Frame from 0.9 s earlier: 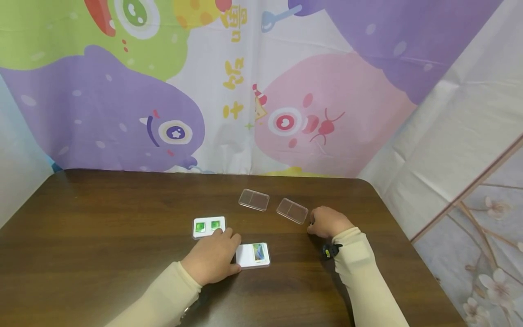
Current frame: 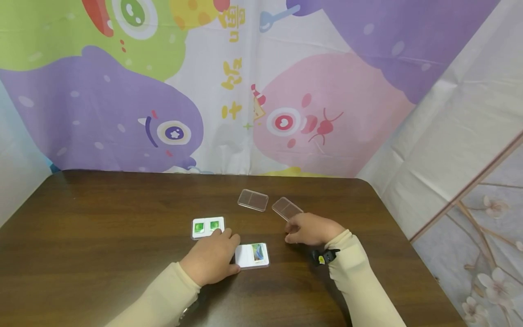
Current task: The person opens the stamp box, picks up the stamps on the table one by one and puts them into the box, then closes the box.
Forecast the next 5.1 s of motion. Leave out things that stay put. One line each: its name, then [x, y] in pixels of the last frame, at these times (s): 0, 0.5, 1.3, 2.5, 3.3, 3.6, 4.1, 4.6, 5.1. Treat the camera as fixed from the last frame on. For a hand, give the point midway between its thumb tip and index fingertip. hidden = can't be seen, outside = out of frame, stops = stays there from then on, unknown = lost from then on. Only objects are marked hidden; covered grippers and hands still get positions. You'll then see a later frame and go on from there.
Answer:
blue-green landscape stamp: hidden [293, 233] [288, 239] [286, 242] [283, 232] [282, 234] [284, 239] stops

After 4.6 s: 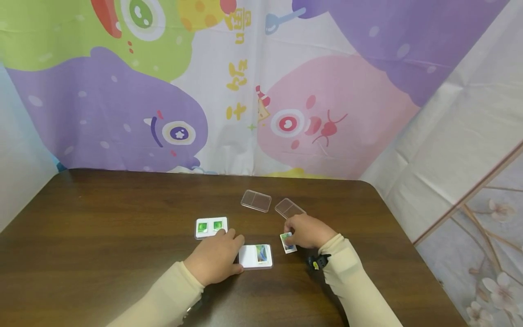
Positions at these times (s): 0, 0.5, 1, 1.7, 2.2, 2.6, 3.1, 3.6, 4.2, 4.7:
blue-green landscape stamp: [288, 242] [288, 241] [282, 228] [254, 248] [250, 249] [249, 250] [248, 250] [247, 252] stops
left hand: [240, 254] [240, 254] [240, 254] [240, 252] [240, 252] [242, 250] [246, 243] [244, 247] [247, 251] [245, 254]
right hand: [284, 237] [284, 236] [278, 225] [250, 240] [246, 241] [251, 237] [257, 245] [259, 245] [259, 248] [261, 249]

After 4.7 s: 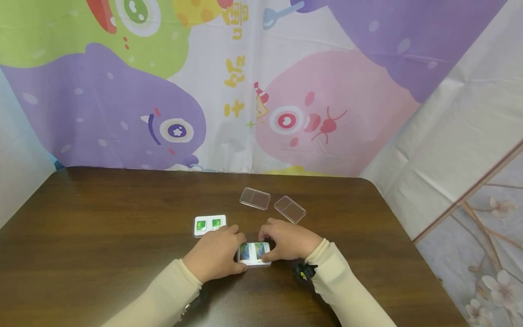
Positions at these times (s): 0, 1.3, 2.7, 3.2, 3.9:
right hand: [259, 247] [259, 246] [287, 218] stops

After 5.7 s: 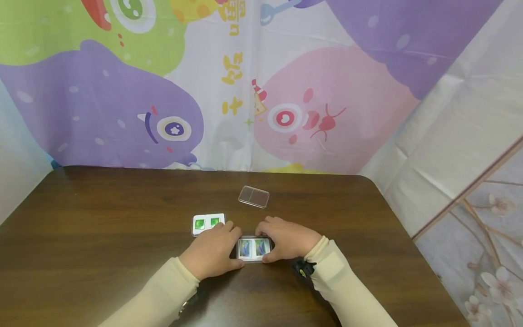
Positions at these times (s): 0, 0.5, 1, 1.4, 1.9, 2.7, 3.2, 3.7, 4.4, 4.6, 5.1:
white stamp box base for blue stamps: [253, 250] [254, 250] [254, 251] [254, 250] [255, 249] [275, 233] [301, 222] [298, 222] [301, 214] stops
white stamp box base with green stamps: [208, 223] [208, 223] [208, 223] [208, 223] [208, 223] [208, 223] [208, 223] [211, 224] [209, 224] [210, 225] [222, 236]
clear plastic lid: [254, 248] [255, 249] [254, 250] [254, 249] [255, 248] [275, 232] [301, 221] [298, 221] [301, 213] stops
blue-green landscape stamp: [245, 249] [245, 249] [245, 249] [246, 249] [248, 248] [269, 229] [293, 219] [292, 218] [290, 216] hidden hidden
blue-green landscape stamp: [260, 248] [260, 248] [260, 248] [261, 249] [263, 248] [283, 232] [305, 221] [304, 221] hidden hidden hidden
left hand: [240, 247] [239, 248] [239, 248] [240, 248] [242, 247] [239, 248] [239, 248] [221, 226] [200, 226] [200, 228] [210, 235]
right hand: [258, 245] [257, 245] [258, 246] [258, 247] [259, 248] [279, 232] [299, 222] [298, 222] [280, 212] [266, 217] [257, 214]

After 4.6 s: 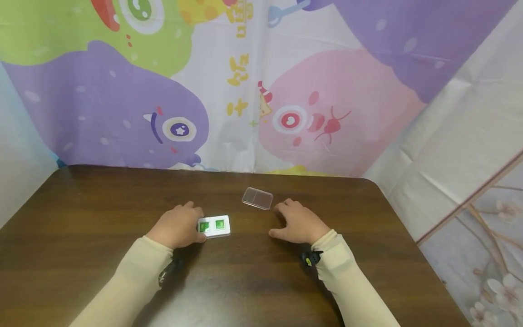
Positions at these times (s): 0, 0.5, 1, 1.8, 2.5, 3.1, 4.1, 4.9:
white stamp box base with green stamps: [213, 226] [225, 237] [230, 239] [230, 240] [230, 241] [231, 241] [238, 245] [241, 245]
clear plastic lid: [257, 198] [257, 199] [258, 199] [262, 217] [265, 222] [272, 234] stops
left hand: [204, 229] [213, 236] [219, 239] [218, 239] [218, 239] [219, 239] [224, 244] [227, 244]
right hand: [270, 218] [261, 216] [260, 219] [264, 230] [266, 220] [275, 234] stops

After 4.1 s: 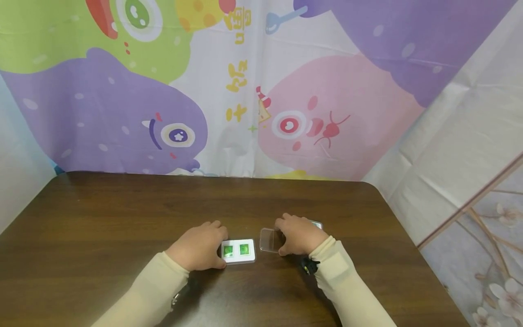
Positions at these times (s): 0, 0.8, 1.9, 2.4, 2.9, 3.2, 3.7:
white stamp box base for blue stamps: [315, 225] [315, 225] [315, 225] [310, 227] [307, 228] [303, 233] [285, 241]
clear plastic lid: [315, 224] [315, 224] [315, 224] [310, 226] [307, 227] [303, 232] [285, 240]
clear plastic lid: [275, 241] [273, 239] [241, 247] [242, 250] [240, 248] [239, 249] [233, 248]
blue-green landscape stamp: hidden hidden [301, 226] [301, 226] [301, 226] [297, 230] [278, 239]
right hand: [274, 240] [275, 237] [242, 242] [266, 227] [298, 226] [294, 231] [277, 240]

